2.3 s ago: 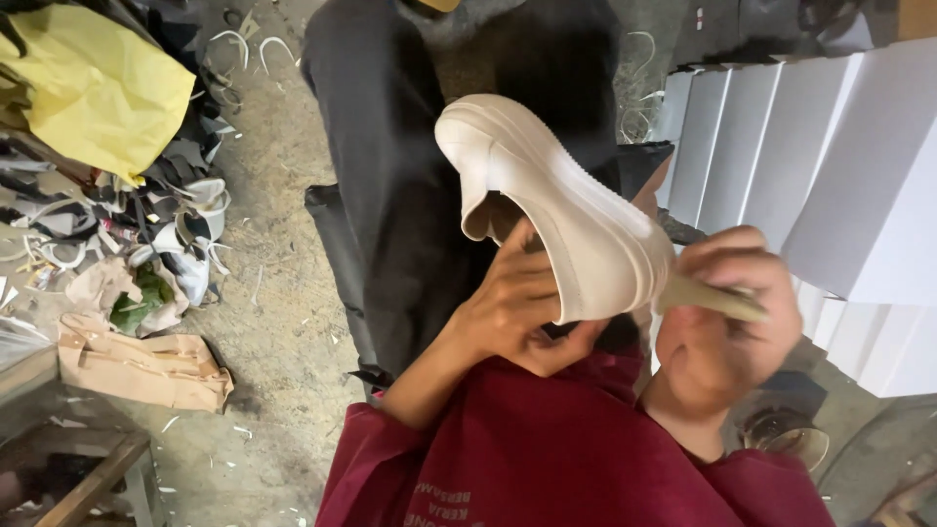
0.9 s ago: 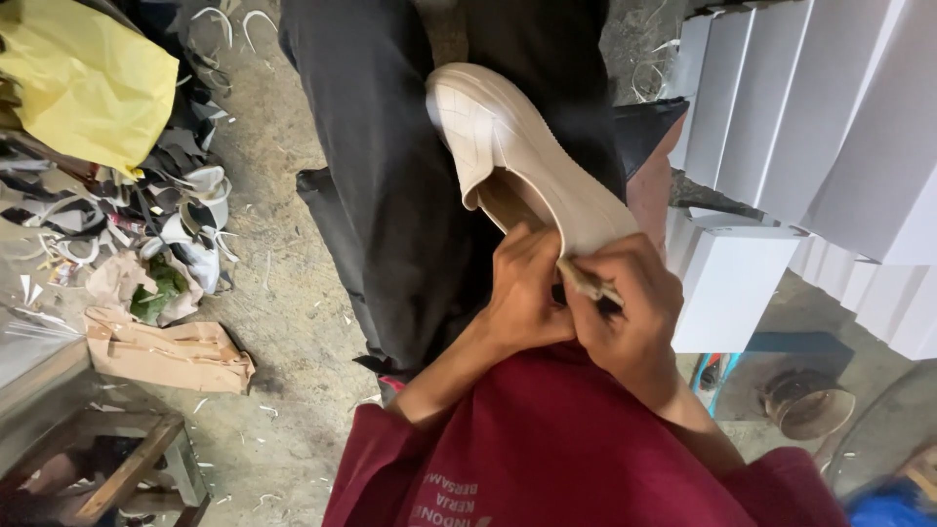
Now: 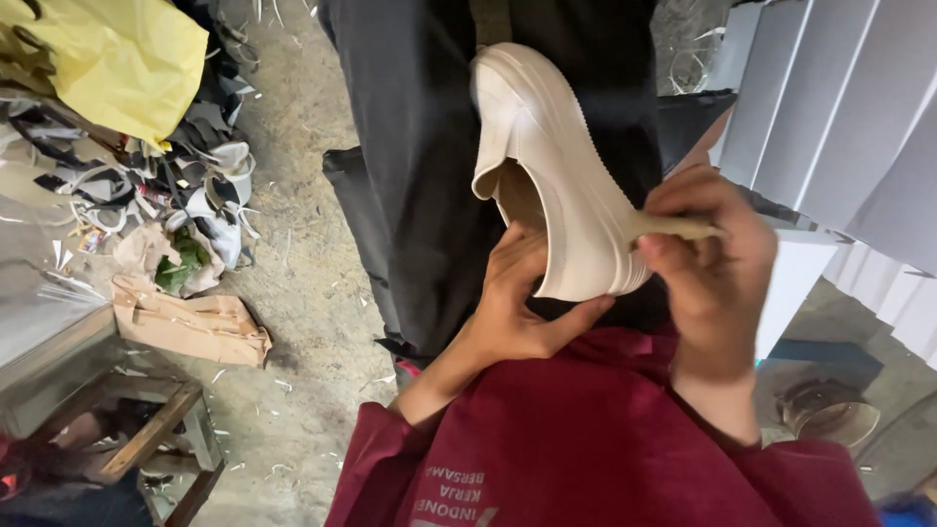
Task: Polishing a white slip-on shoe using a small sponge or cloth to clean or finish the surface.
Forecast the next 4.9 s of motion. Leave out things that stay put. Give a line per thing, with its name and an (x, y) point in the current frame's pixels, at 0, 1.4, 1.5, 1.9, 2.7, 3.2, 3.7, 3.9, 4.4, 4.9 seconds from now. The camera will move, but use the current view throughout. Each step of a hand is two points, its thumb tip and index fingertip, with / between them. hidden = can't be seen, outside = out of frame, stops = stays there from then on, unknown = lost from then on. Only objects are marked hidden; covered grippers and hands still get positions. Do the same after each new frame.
white slip-on shoe: (556, 176) (538, 173) (542, 174) (541, 180) (548, 173) (544, 175) (531, 173) stops
small tan cleaning pad: (671, 227) (551, 221) (563, 268) (564, 270) (558, 230) (611, 123) (564, 208) (557, 233) (543, 236) (573, 188)
left hand: (601, 302)/(597, 259) (445, 171)/(539, 163) (468, 181)/(544, 154) (451, 181)/(535, 152) (443, 175)/(536, 153) (445, 170)/(547, 150) (459, 181)/(526, 158) (447, 183)/(528, 161) (441, 177)/(530, 162) (529, 188)/(538, 169)
right hand: (641, 243)/(650, 216) (546, 212)/(540, 207) (555, 260)/(549, 256) (558, 259)/(550, 255) (539, 224)/(539, 214) (573, 121)/(596, 108) (538, 198)/(547, 195) (550, 218)/(543, 214) (533, 220)/(527, 220) (553, 186)/(564, 176)

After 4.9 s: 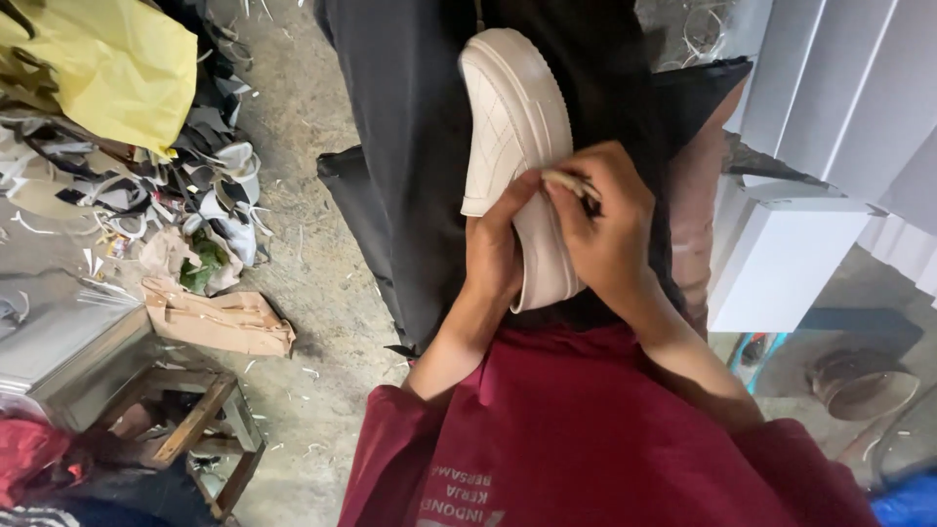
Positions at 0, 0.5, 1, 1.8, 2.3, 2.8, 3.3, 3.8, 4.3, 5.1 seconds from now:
white slip-on shoe: (521, 161) (514, 161) (523, 170) (537, 176) (521, 202) (532, 171) (533, 171) (529, 169) (539, 178) (540, 201)
small tan cleaning pad: (568, 183) (542, 133) (556, 164) (584, 78) (618, 234) (559, 230) (561, 223) (553, 212) (604, 291) (601, 246)
left hand: (525, 184)/(534, 161) (515, 186)/(525, 157) (452, 176)/(514, 145) (438, 173)/(530, 142) (433, 253)/(506, 200) (455, 196)/(533, 166) (444, 199)/(541, 165) (438, 195)/(537, 164) (419, 195)/(518, 150) (420, 209)/(519, 181)
right hand: (547, 182)/(557, 172) (533, 132)/(542, 130) (534, 171)/(546, 150) (545, 58)/(569, 62) (596, 249)/(611, 219) (534, 210)/(545, 214) (556, 202)/(548, 206) (560, 196)/(539, 196) (580, 293)/(592, 278) (581, 249)/(596, 236)

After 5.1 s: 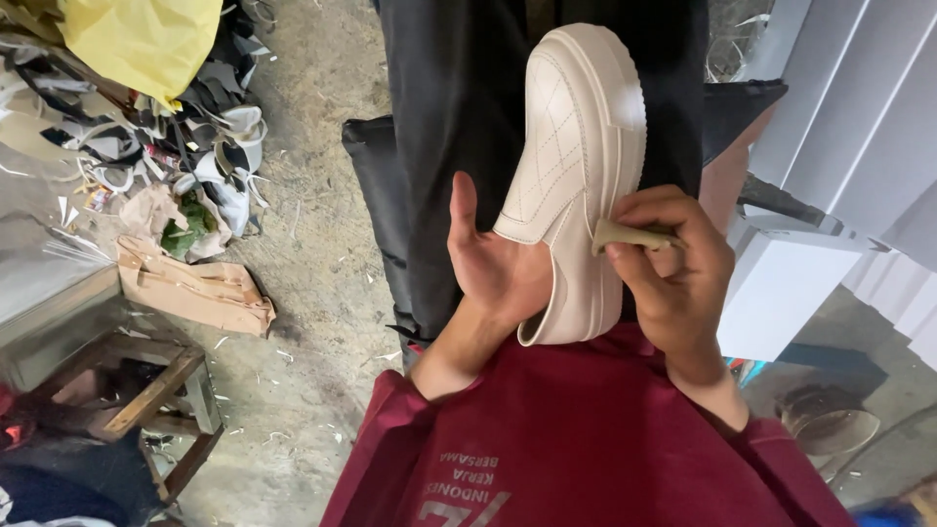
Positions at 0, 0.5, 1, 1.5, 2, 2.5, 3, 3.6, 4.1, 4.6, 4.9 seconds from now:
white slip-on shoe: (574, 184) (577, 185) (566, 185) (551, 185) (572, 182) (576, 185) (574, 184) (568, 182) (560, 168) stops
small tan cleaning pad: (630, 236) (621, 284) (616, 291) (611, 285) (627, 262) (656, 245) (674, 236) (632, 212) (600, 208) (618, 193) (612, 180)
left hand: (448, 181)/(559, 160) (456, 201)/(571, 173) (454, 202)/(570, 179) (500, 207)/(555, 159) (479, 194)/(582, 154) (477, 199)/(582, 161) (475, 194)/(579, 157) (468, 184)/(572, 151) (516, 172)/(586, 155) (507, 166)/(584, 153) (508, 163)/(578, 146)
right hand: (609, 236)/(625, 226) (599, 280)/(577, 257) (589, 285)/(578, 286) (575, 240)/(568, 238) (581, 237)/(582, 238) (613, 225)/(608, 231) (635, 208)/(625, 213) (635, 223)/(616, 197) (584, 189)/(592, 197) (596, 183)/(608, 188) (583, 172)/(590, 173)

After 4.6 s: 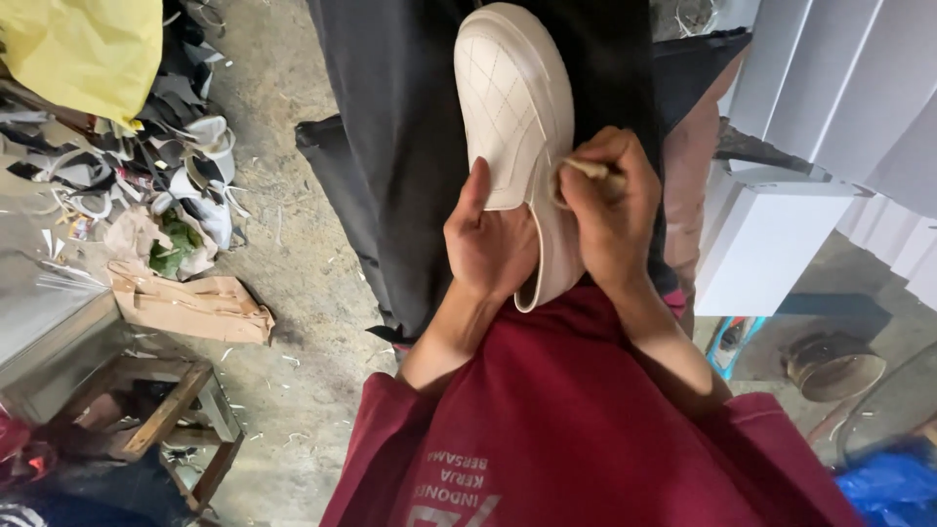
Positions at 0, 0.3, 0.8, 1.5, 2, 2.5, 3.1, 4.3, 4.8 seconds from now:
white slip-on shoe: (523, 152) (524, 149) (533, 159) (537, 173) (537, 171) (533, 171) (529, 168) (534, 163) (541, 162)
small tan cleaning pad: (587, 174) (580, 162) (636, 135) (556, 218) (552, 226) (679, 116) (544, 221) (547, 212) (549, 203)
left hand: (469, 157)/(547, 136) (470, 154)/(539, 129) (468, 177)/(524, 141) (479, 188)/(541, 163) (471, 172)/(534, 163) (476, 181)/(529, 150) (465, 167)/(533, 149) (474, 160)/(539, 143) (472, 156)/(541, 147)
right hand: (562, 166)/(577, 171) (549, 156)/(556, 156) (650, 130)/(667, 115) (541, 202)/(545, 206) (536, 214)/(539, 214) (672, 103)/(689, 95) (555, 210)/(530, 204) (544, 204)/(536, 208) (555, 193)/(537, 191)

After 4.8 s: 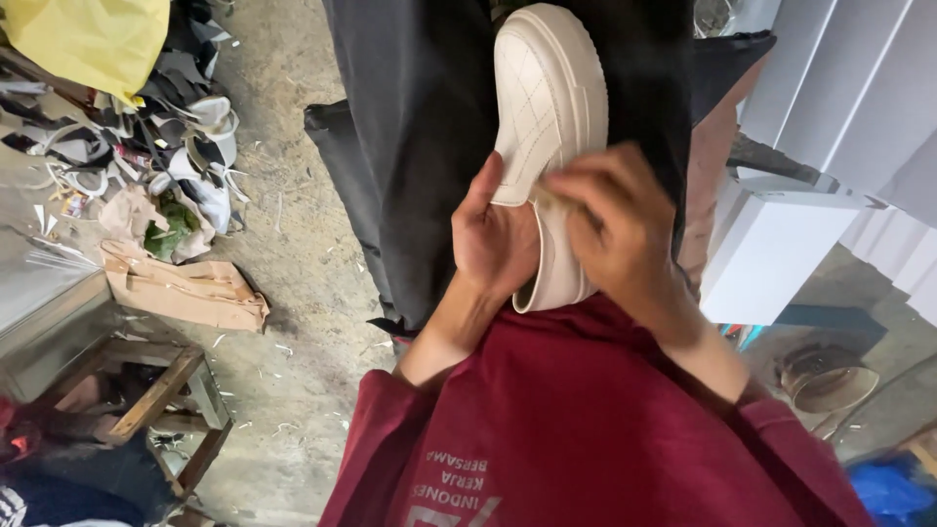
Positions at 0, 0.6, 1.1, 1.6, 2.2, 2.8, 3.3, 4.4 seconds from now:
white slip-on shoe: (550, 154) (538, 153) (548, 151) (539, 152) (541, 157) (529, 155) (528, 144) (543, 144)
small tan cleaning pad: (558, 196) (567, 164) (584, 197) (553, 203) (620, 89) (642, 178) (629, 159) (594, 148)
left hand: (480, 146)/(551, 139) (478, 145)/(550, 133) (496, 177)/(547, 133) (481, 156)/(556, 148) (486, 170)/(547, 145) (442, 196)/(514, 149) (429, 184)/(506, 148) (520, 163)/(568, 126)
right hand: (565, 186)/(546, 183) (570, 154)/(550, 155) (551, 199)/(568, 176) (559, 188)/(547, 186) (606, 76)/(618, 65) (642, 181)/(640, 160) (622, 154)/(628, 149) (576, 142)/(587, 135)

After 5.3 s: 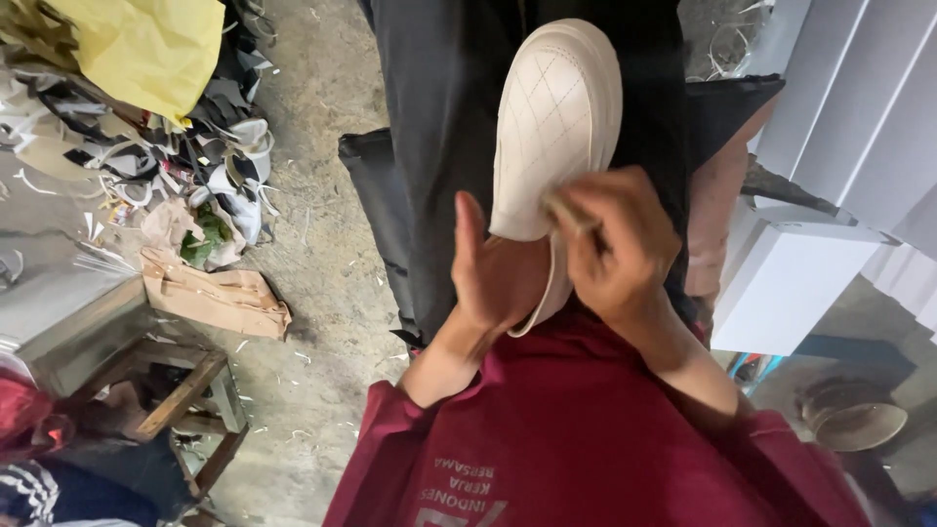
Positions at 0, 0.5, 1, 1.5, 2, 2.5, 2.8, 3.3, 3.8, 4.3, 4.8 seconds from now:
white slip-on shoe: (550, 173) (544, 176) (536, 169) (536, 171) (530, 189) (536, 180) (520, 183) (519, 188) (557, 205) (502, 183) (498, 175)
small tan cleaning pad: (568, 214) (639, 110) (631, 153) (580, 178) (678, 100) (557, 243) (563, 219) (566, 193) (691, 175) (797, 215) (737, 225)
left hand: (443, 193)/(565, 170) (440, 184)/(554, 151) (428, 179)/(541, 143) (446, 187)/(552, 154) (412, 232)/(512, 185) (434, 245)/(528, 198) (480, 263)/(538, 200) (432, 242)/(527, 197) (432, 261)/(547, 219) (454, 236)/(507, 179) (465, 217)/(510, 155)
right hand: (558, 203)/(554, 189) (627, 100)/(650, 101) (617, 147)/(631, 137) (557, 164)/(566, 174) (664, 99)/(668, 88) (531, 237)/(552, 223) (549, 198)/(552, 207) (571, 182)/(565, 193) (683, 185)/(690, 168) (798, 180)/(809, 175) (717, 208)/(735, 197)

